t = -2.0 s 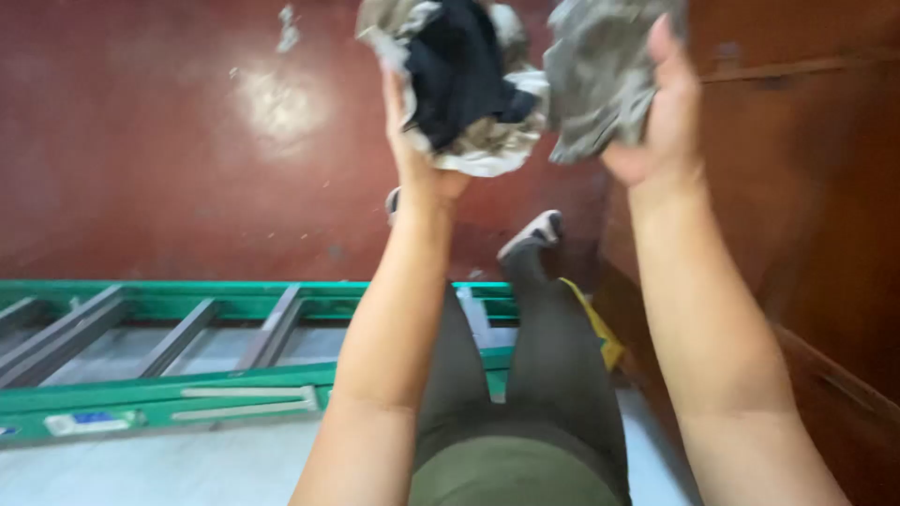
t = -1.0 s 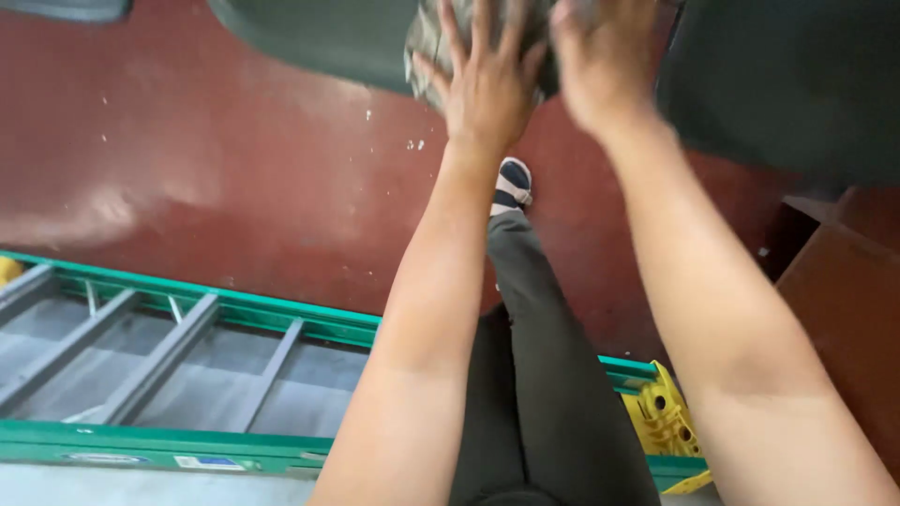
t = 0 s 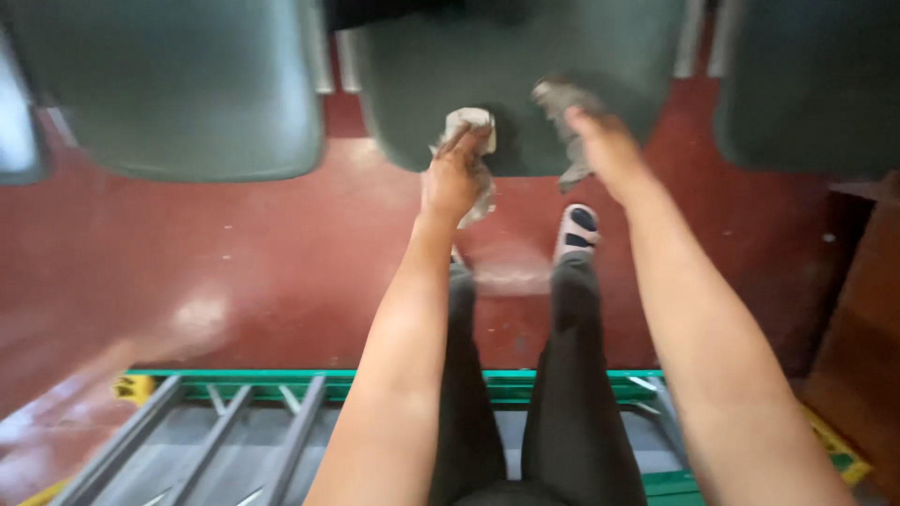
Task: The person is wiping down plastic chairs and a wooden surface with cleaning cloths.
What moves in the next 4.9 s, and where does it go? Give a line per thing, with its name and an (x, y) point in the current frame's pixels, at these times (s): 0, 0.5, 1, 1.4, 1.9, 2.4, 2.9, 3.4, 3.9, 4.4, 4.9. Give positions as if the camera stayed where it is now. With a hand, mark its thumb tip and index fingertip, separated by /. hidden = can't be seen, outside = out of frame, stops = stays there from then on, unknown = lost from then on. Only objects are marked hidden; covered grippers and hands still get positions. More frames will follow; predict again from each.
round beige cleaning cloth: (467, 157) (423, 139) (408, 42) (415, 48) (358, 5) (362, 10) (357, 22) (363, 32) (322, 6) (355, 35) outside
gray cloth with black center: (571, 124) (563, 128) (545, 10) (529, 32) (523, 41) (518, 55) (513, 62) (512, 60) (507, 59) stops
left hand: (475, 164)/(485, 131) (369, 128)/(416, 102) (427, 55)/(419, 14) (456, 92)/(450, 29) (407, 46)/outside (415, 46)/outside (390, 72)/(417, 33) (397, 83)/(416, 41) (376, 47)/outside (403, 83)/(403, 19) outside
right hand: (574, 109)/(567, 118) (612, 86)/(573, 68) (504, 36)/(522, 3) (479, 66)/(502, 23) (472, 85)/(496, 32) (461, 89)/(493, 40) (457, 98)/(485, 40) (453, 96)/(483, 41) (450, 99)/(476, 47) stops

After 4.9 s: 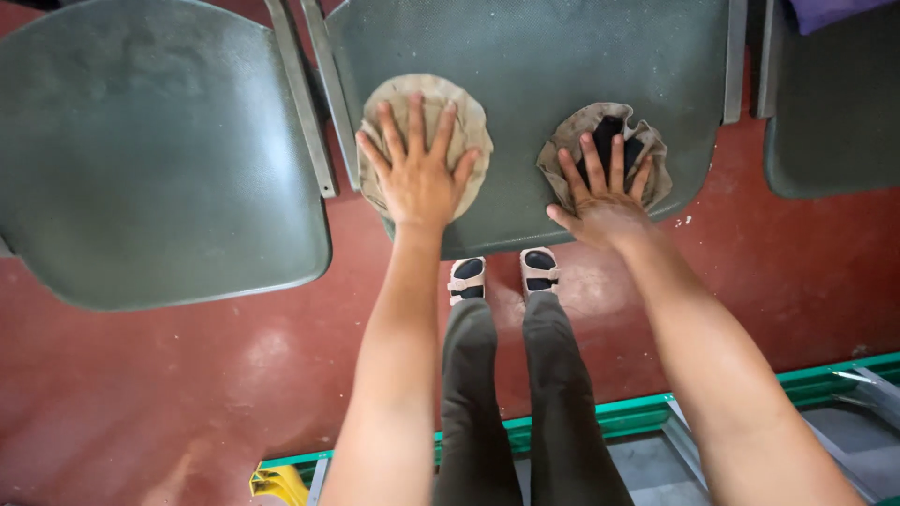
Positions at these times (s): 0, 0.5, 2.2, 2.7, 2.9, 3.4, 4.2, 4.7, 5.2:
round beige cleaning cloth: (423, 148) (411, 145) (398, 138) (497, 178) (501, 181) (503, 180) (502, 178) (508, 169) (509, 175)
gray cloth with black center: (603, 159) (608, 157) (610, 165) (607, 167) (610, 161) (679, 65) (503, 48) outside (715, 88)
left hand: (477, 155)/(456, 109) (463, 157)/(447, 112) (449, 150)/(431, 106) (536, 194)/(536, 151) (541, 187)/(535, 148) (546, 182)/(532, 144) (549, 178)/(530, 144) (551, 172)/(534, 135) (554, 169)/(546, 124)
right hand: (552, 210)/(568, 152) (549, 237)/(569, 152) (559, 250)/(566, 161) (563, 250)/(565, 165) (561, 246)/(563, 158) (611, 88)/(628, 43) (480, 98)/(466, 52) (487, 40)/outside (648, 118)/(678, 84)

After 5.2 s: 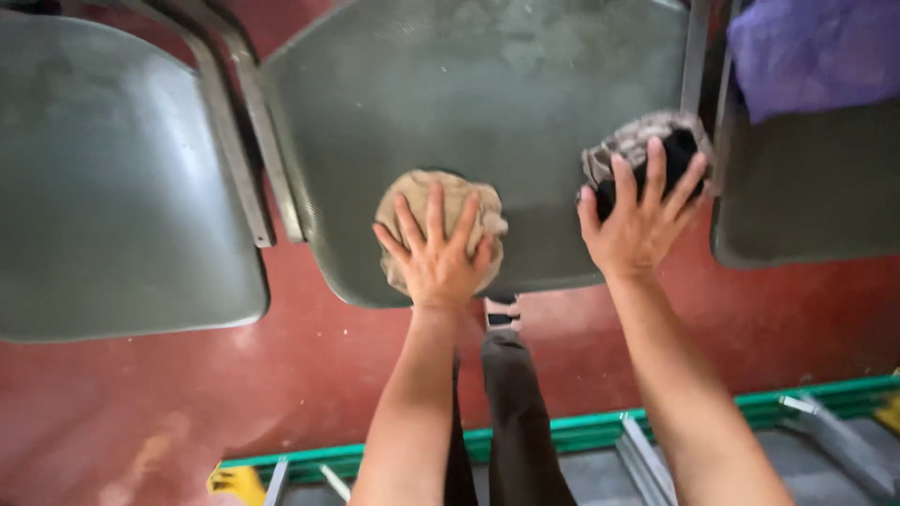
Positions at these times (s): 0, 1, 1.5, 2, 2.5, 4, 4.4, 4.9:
round beige cleaning cloth: (442, 233) (566, 132) (461, 250) (410, 207) (461, 53) (303, 146) (291, 187) (296, 127)
gray cloth with black center: (645, 164) (668, 172) (655, 173) (664, 178) (670, 164) (379, 140) (386, 140) (404, 128)
left hand: (489, 227)/(479, 187) (607, 156)/(618, 111) (504, 255)/(507, 217) (453, 205)/(438, 171) (522, 62)/(494, 20) (364, 180)/(340, 123) (351, 194)/(325, 147) (357, 139)/(331, 74)
right hand: (582, 186)/(612, 156) (619, 201)/(626, 168) (613, 203)/(617, 176) (619, 203)/(624, 175) (618, 196)/(630, 165) (358, 186)/(346, 143) (362, 175)/(342, 137) (367, 161)/(361, 114)

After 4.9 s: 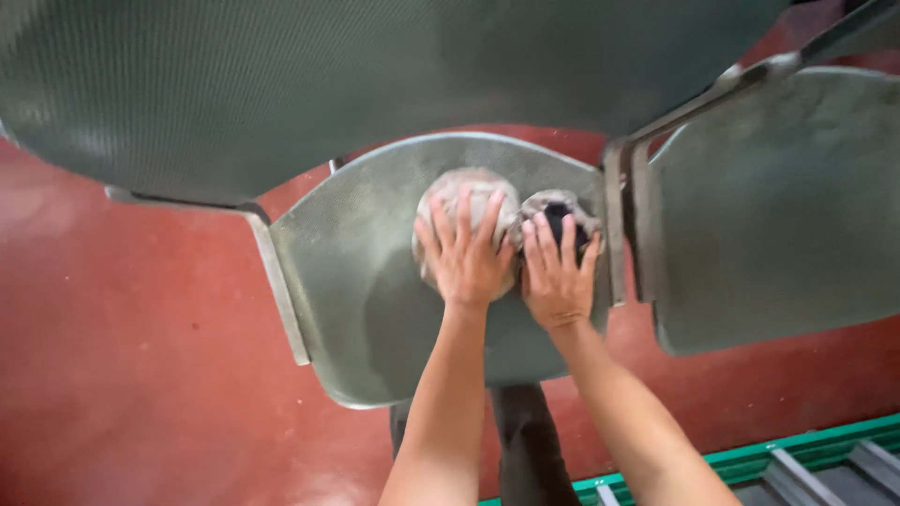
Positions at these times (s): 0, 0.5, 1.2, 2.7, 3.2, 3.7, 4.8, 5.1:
round beige cleaning cloth: (465, 231) (442, 298) (452, 293) (465, 286) (466, 276) (450, 230) (474, 201) (458, 271)
gray cloth with black center: (558, 232) (550, 237) (560, 236) (555, 239) (554, 243) (557, 249) (558, 254) (553, 256)
left hand: (507, 236)/(501, 195) (485, 306)/(476, 272) (494, 301)/(487, 264) (513, 306)/(503, 264) (511, 291)/(503, 255) (495, 237)/(483, 203) (516, 213)/(510, 169) (500, 279)/(497, 242)
right hand: (525, 256)/(524, 223) (521, 260)/(520, 225) (533, 257)/(532, 223) (531, 301)/(526, 231) (528, 310)/(527, 234) (532, 319)/(524, 232) (529, 324)/(523, 236) (525, 324)/(519, 238)

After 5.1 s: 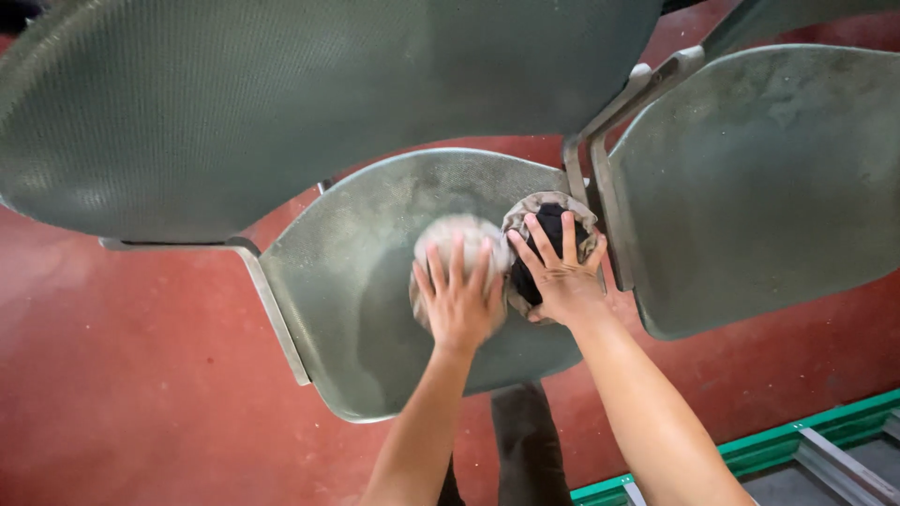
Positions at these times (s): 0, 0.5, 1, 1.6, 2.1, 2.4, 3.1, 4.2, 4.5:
round beige cleaning cloth: (458, 273) (457, 218) (442, 279) (438, 192) (443, 193) (449, 206) (450, 232) (453, 272) (453, 274)
left hand: (501, 275)/(492, 240) (497, 226)/(489, 188) (485, 281)/(472, 246) (487, 187)/(471, 151) (488, 194)/(477, 162) (494, 211)/(483, 177) (495, 229)/(483, 198) (501, 272)/(487, 234) (502, 273)/(488, 234)

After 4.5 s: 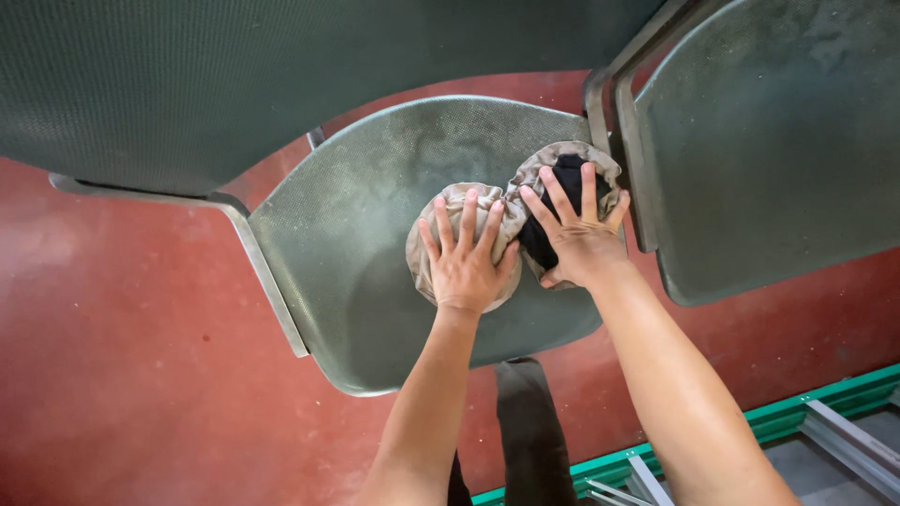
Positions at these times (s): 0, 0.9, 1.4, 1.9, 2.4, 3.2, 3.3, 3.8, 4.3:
round beige cleaning cloth: (464, 246) (470, 197) (430, 245) (448, 308) (461, 210) (480, 289) (451, 316) (479, 234) (387, 194)
left hand: (516, 244)/(502, 201) (521, 214)/(517, 161) (465, 246)/(458, 218) (478, 319)/(487, 283) (499, 208)/(490, 189) (513, 297)/(515, 266) (480, 327)/(494, 295) (514, 236)/(507, 206) (432, 186)/(408, 153)

